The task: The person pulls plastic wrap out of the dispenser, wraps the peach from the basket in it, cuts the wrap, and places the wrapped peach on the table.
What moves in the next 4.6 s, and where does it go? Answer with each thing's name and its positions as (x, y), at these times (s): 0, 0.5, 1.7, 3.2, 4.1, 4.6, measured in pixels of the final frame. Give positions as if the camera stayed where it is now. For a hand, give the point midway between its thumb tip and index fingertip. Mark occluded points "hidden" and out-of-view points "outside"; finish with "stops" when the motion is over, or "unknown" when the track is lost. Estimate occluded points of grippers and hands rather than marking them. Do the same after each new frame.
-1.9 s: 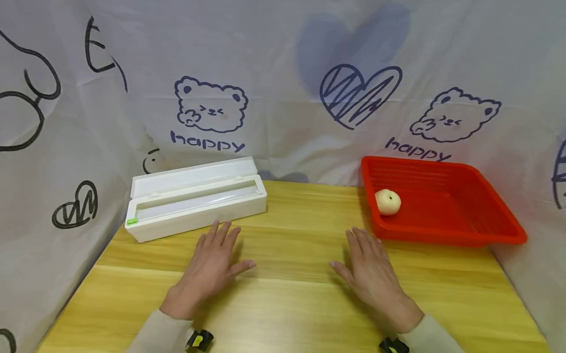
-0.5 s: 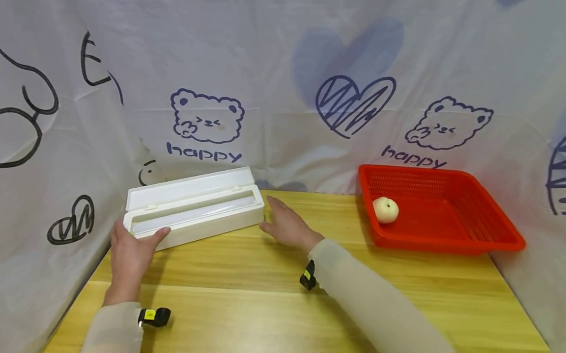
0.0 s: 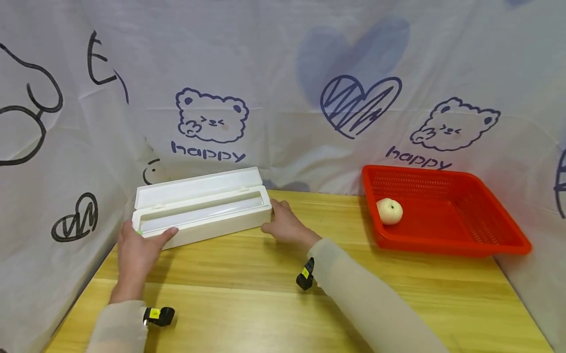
white plastic wrap dispenser: (203, 212) (225, 214) (298, 207) (299, 202) stops
left hand: (157, 220) (180, 218) (247, 203) (246, 195) (244, 193) (254, 196)
right hand: (264, 210) (285, 217) (346, 213) (346, 209) (340, 203) (341, 205)

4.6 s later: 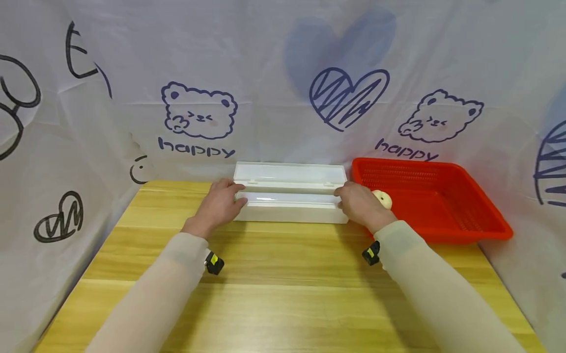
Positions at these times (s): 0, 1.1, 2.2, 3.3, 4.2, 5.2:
clear plastic wrap sheet: hidden hidden hidden (291, 194) (293, 184) (294, 179)
right hand: (332, 199) (331, 200) (339, 185) (340, 183) (345, 173) (351, 171)

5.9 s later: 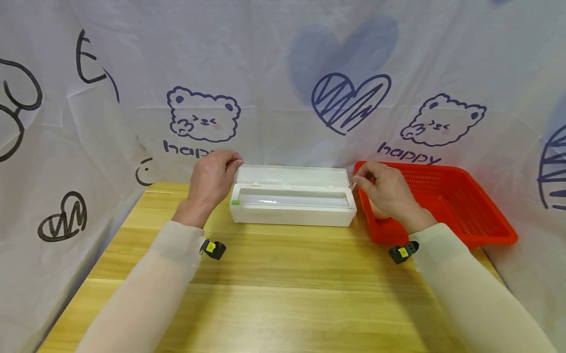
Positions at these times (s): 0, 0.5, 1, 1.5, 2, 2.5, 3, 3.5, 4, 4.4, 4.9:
clear plastic wrap sheet: (296, 181) (296, 175) (297, 167) (299, 165) (301, 167) (303, 206) (302, 278) (296, 280) stops
left hand: (242, 163) (238, 154) (233, 144) (226, 138) (215, 142) unknown
right hand: (351, 180) (356, 160) (365, 142) (381, 135) (399, 135) (416, 201) (389, 334) outside outside outside outside

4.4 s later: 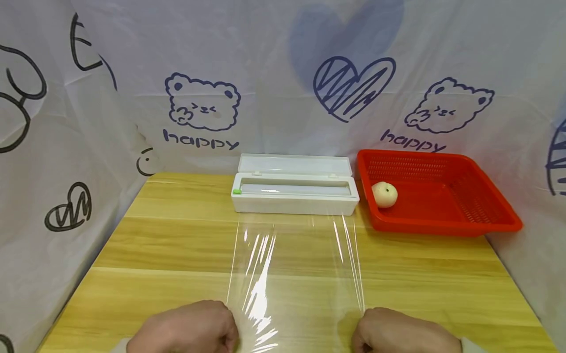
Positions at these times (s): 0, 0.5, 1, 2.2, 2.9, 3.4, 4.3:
left hand: (220, 344) (227, 340) (232, 332) (264, 262) (264, 260) (261, 256) (256, 261)

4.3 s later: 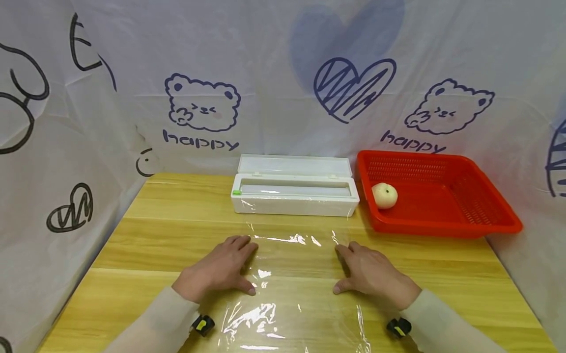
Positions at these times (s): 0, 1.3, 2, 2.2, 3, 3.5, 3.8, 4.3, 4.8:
pink and cream peach: (384, 196) (383, 195) (381, 196) (384, 201) (382, 187) (381, 177) (352, 202) (317, 255) (298, 295)
left hand: (256, 262) (257, 247) (257, 250) (256, 250) (256, 252) (257, 252) (258, 255) (264, 266) (270, 277)
right hand: (331, 264) (376, 185) (375, 192) (376, 195) unknown

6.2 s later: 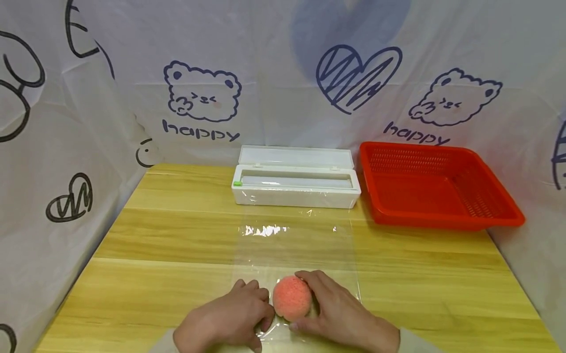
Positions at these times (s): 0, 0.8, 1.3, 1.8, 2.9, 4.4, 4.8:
clear plastic wrap sheet: (296, 267) (296, 264) (296, 263) (296, 262) (295, 255) (295, 251) (293, 249)
pink and cream peach: (292, 298) (291, 307) (290, 308) (289, 306) (291, 297) (292, 283) (290, 280)
left hand: (259, 336) (261, 328) (263, 321) (261, 317) (290, 292) (287, 271) (286, 267)
right hand: (291, 292) (289, 302) (287, 305) (286, 301) (288, 287) (339, 268) (298, 276)

